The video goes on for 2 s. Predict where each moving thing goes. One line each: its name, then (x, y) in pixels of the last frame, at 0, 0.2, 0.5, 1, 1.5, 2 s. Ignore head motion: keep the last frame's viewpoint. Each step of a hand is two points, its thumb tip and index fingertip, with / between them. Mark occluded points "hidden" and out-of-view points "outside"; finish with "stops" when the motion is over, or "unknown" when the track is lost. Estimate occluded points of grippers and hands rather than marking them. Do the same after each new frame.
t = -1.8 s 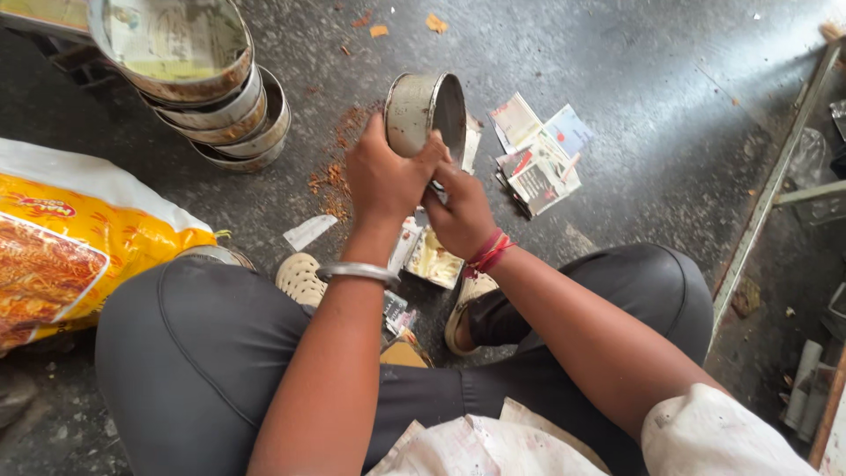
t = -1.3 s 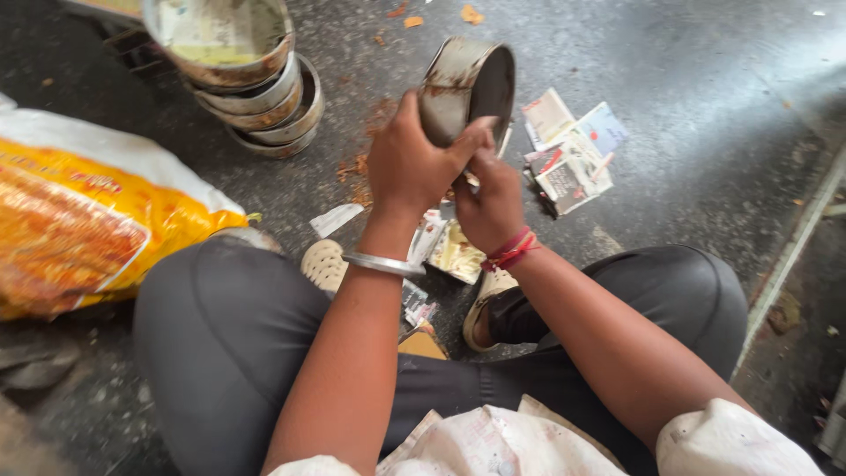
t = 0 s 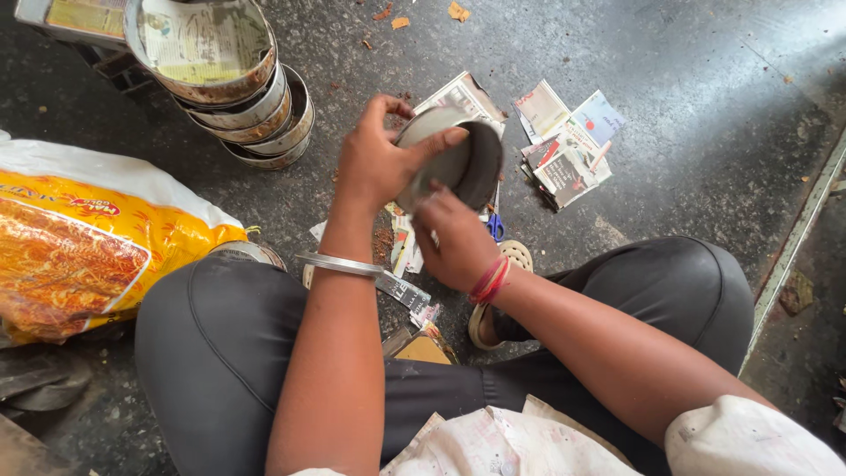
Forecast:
round metal baking tin: (449, 161) (462, 130) (456, 139) (408, 191) (395, 132) (444, 159)
left hand: (452, 141)/(405, 116) (464, 135)/(413, 122) (459, 143)/(410, 104) (412, 174)/(383, 140) (370, 77)/(363, 106) (425, 127)/(397, 138)
right hand: (420, 220)/(416, 209) (438, 195)/(433, 182) (423, 206)/(422, 196) (435, 281)/(448, 254) (561, 94)/(510, 118) (422, 237)/(423, 166)

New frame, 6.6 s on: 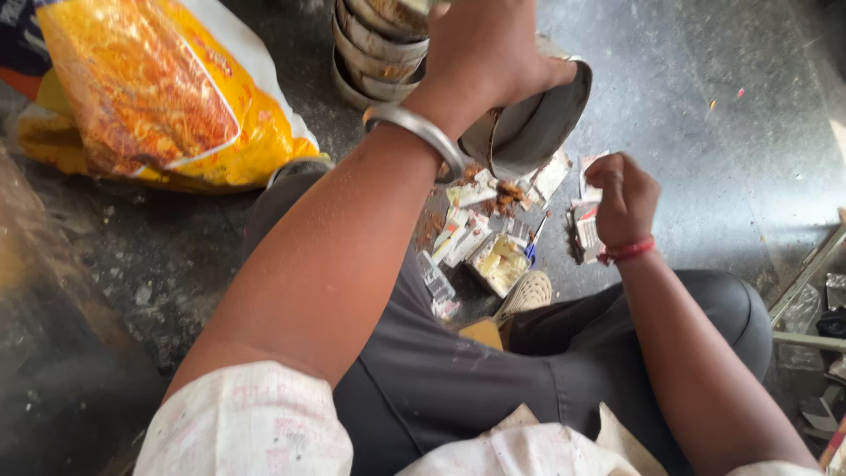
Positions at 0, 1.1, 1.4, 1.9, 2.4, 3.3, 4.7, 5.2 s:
round metal baking tin: (526, 116) (607, 111) (616, 128) (603, 144) (606, 140) (556, 55) hidden (611, 216)
left hand: (573, 61)/(535, 2) (617, 85)/(598, 39) (621, 124)/(624, 65) (601, 142)/(605, 85) (608, 133)/(603, 80) outside unknown
right hand: (607, 157)/(598, 168) (614, 192)/(641, 186) (548, 211)/(596, 152) (505, 226)/(523, 176) (499, 251)/(524, 168) (506, 228)/(531, 177) (570, 286)/(574, 276) (551, 245)/(553, 242)

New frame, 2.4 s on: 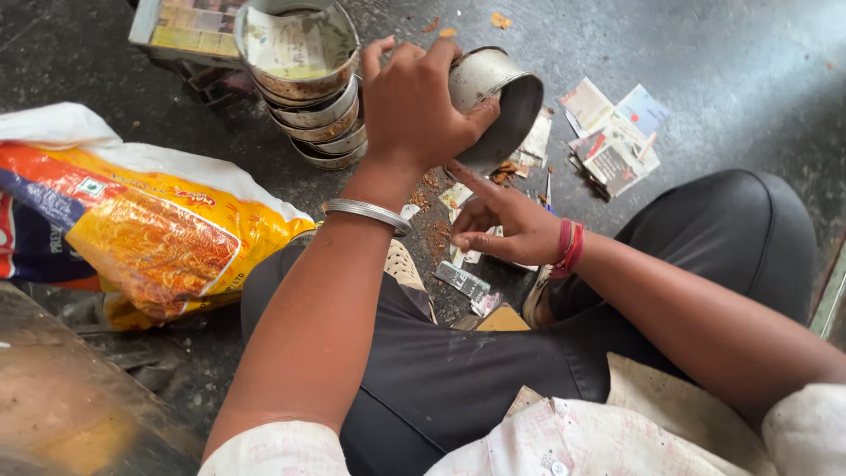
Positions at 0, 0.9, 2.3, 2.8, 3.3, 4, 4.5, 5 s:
round metal baking tin: (493, 106) (404, 64) hidden (564, 157) (582, 154) (566, 152) (552, 156) (551, 157)
left hand: (491, 99)/(458, 59) (401, 6)/(350, 3) unknown
right hand: (454, 247)/(444, 164) (472, 217)/(470, 161) (605, 227)/(606, 214) (574, 194)/(576, 189) (593, 185)/(588, 182) (597, 179)/(615, 170) (604, 183)/(607, 176) (597, 178)/(604, 183)

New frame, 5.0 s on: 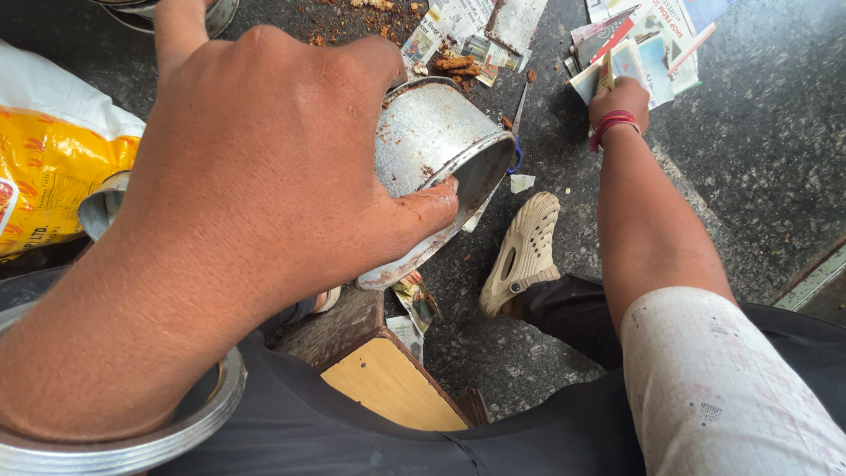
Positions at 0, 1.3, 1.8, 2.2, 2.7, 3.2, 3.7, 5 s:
round metal baking tin: (436, 169) (409, 172) (298, 264) (296, 228) (310, 211) (304, 219) (253, 185) (285, 184)
yellow and pink newspaper piece: (607, 73) hidden outside (321, 43) (311, 26) outside outside (278, 91)
newspaper piece with black photo: hidden hidden hidden hidden hidden (329, 56) outside hidden
left hand: (443, 194)/(372, 117) (410, 138)/(345, 38) (184, 229)/(117, 97) (214, 164)/(146, 55) (248, 147)/(169, 36) (240, 159)/(148, 36) (158, 122)/outside (166, 89)/outside

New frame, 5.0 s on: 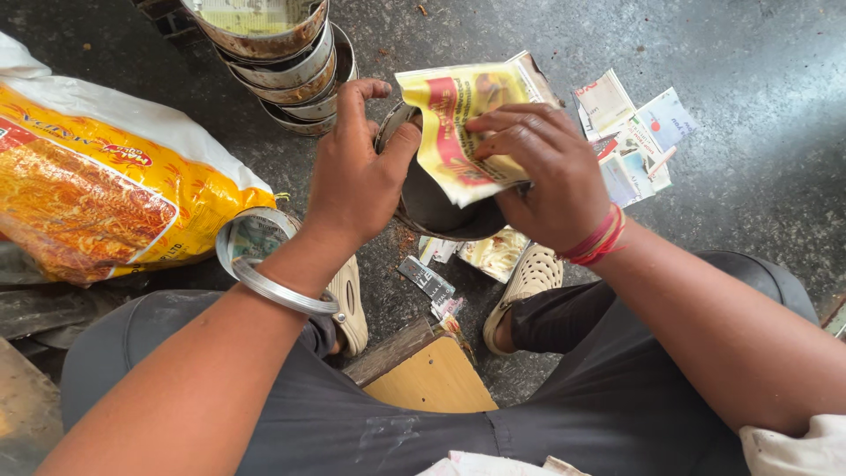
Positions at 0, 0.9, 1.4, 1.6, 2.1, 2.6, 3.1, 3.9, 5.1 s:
round metal baking tin: (447, 178) (449, 165) (460, 189) (463, 198) (447, 214) (451, 229) (448, 236) (437, 205) (464, 150)
yellow and pink newspaper piece: (465, 126) (474, 70) (479, 91) (469, 111) (518, 170) (524, 195) (530, 181) (508, 135) (471, 128)
newspaper piece with black photo: hidden (522, 115) (503, 116) (516, 115) (575, 82) (605, 123) (612, 82) (690, 17) hidden
left hand: (416, 121)/(379, 87) (427, 124)/(383, 86) (444, 171)/(448, 81) (443, 178)/(462, 109) (454, 207)/(492, 152) (460, 226)/(493, 182) (453, 228)/(484, 184) (436, 194)/(460, 149) (429, 132)/(339, 36)
right hand: (504, 174)/(486, 153) (520, 118)/(539, 106) (500, 142)/(543, 121) (496, 146)/(537, 122) (593, 68)/(578, 69) (621, 69)/(610, 65) (644, 46)/(635, 41) outside (460, 195)/(430, 173)

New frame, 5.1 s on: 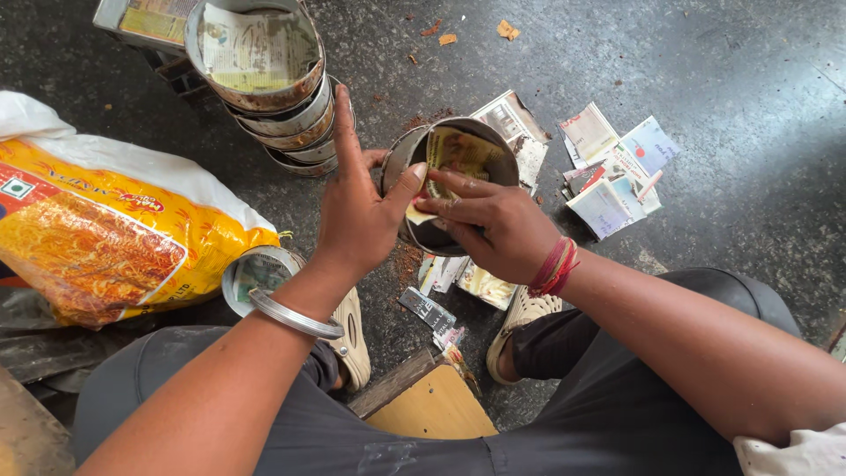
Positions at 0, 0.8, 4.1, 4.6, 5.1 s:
round metal baking tin: (451, 185) (450, 208) hidden hidden hidden
yellow and pink newspaper piece: (456, 165) (445, 216) hidden hidden hidden
round metal tin with pale base: hidden hidden (651, 419) (834, 265) (638, 406)
left hand: (418, 170)/(333, 93) (426, 187)/(359, 100) unknown
right hand: (450, 227)/(420, 208) (458, 249)/(427, 196) (592, 406)/(620, 402) outside (666, 429)/(637, 409)

